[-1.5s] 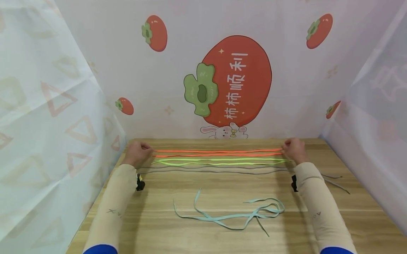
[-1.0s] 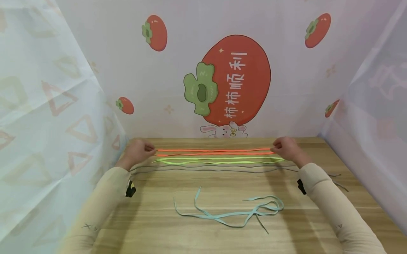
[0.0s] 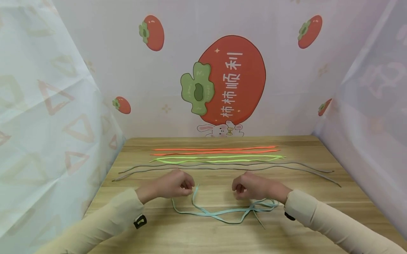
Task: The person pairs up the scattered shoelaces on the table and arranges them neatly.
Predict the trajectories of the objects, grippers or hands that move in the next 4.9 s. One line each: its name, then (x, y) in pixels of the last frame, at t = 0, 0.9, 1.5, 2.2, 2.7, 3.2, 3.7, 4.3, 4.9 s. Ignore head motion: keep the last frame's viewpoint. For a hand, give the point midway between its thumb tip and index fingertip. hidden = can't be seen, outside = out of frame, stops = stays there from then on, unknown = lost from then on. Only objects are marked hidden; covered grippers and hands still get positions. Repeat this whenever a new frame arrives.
light blue shoelace: (226, 211) (226, 211) (224, 213) (221, 205) (219, 203) (218, 201) (218, 197) (218, 195) (219, 192)
left hand: (189, 191) (212, 210) (219, 215) (217, 210) (210, 206) (199, 205) (188, 204) (173, 203) (169, 201)
right hand: (233, 196) (229, 213) (224, 214) (219, 207) (223, 207) (229, 205) (240, 201) (253, 196) (266, 192)

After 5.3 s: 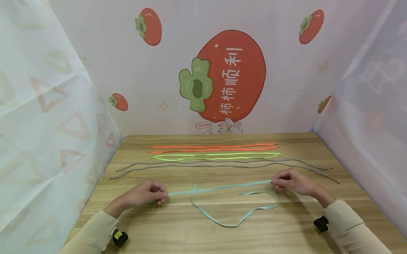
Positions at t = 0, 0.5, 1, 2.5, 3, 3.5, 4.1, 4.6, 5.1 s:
light blue shoelace: (218, 188) (217, 185) (215, 182) (216, 171) stops
left hand: (163, 198) (150, 196) (138, 191) (138, 175) (141, 174) (140, 177) (159, 188) (187, 207) (208, 224)
right hand: (271, 186) (277, 181) (281, 177) (289, 170) (287, 172) (289, 173) (266, 180) (241, 204) (224, 229)

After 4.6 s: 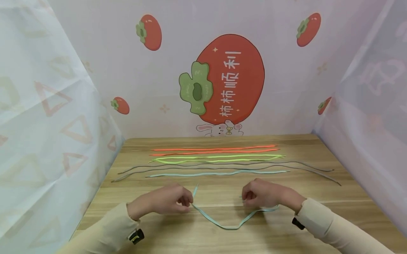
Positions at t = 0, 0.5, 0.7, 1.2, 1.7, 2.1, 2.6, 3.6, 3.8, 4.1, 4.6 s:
light blue shoelace: (238, 227) (238, 227) (222, 225) (221, 210) (219, 201) (217, 198) (217, 193) (217, 188) stops
left hand: (187, 209) (209, 227) (212, 227) (219, 216) (213, 203) (203, 199) (190, 197) (167, 193) (163, 194) (157, 197) (144, 197)
right hand: (241, 206) (225, 231) (224, 229) (221, 213) (219, 203) (224, 199) (235, 195) (260, 189) (266, 189) (275, 189) (281, 184)

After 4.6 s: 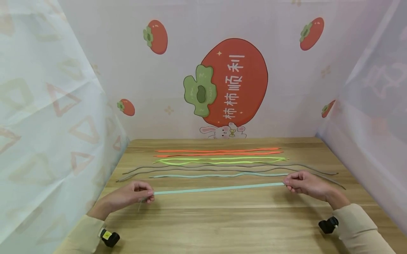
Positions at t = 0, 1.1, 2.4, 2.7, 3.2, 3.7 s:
light blue shoelace: (219, 188) (219, 182) stops
left hand: (148, 197) (140, 187) (149, 181) (150, 181) (147, 182) (147, 178)
right hand: (284, 186) (291, 179) (288, 175) (288, 176) (294, 176) (290, 169)

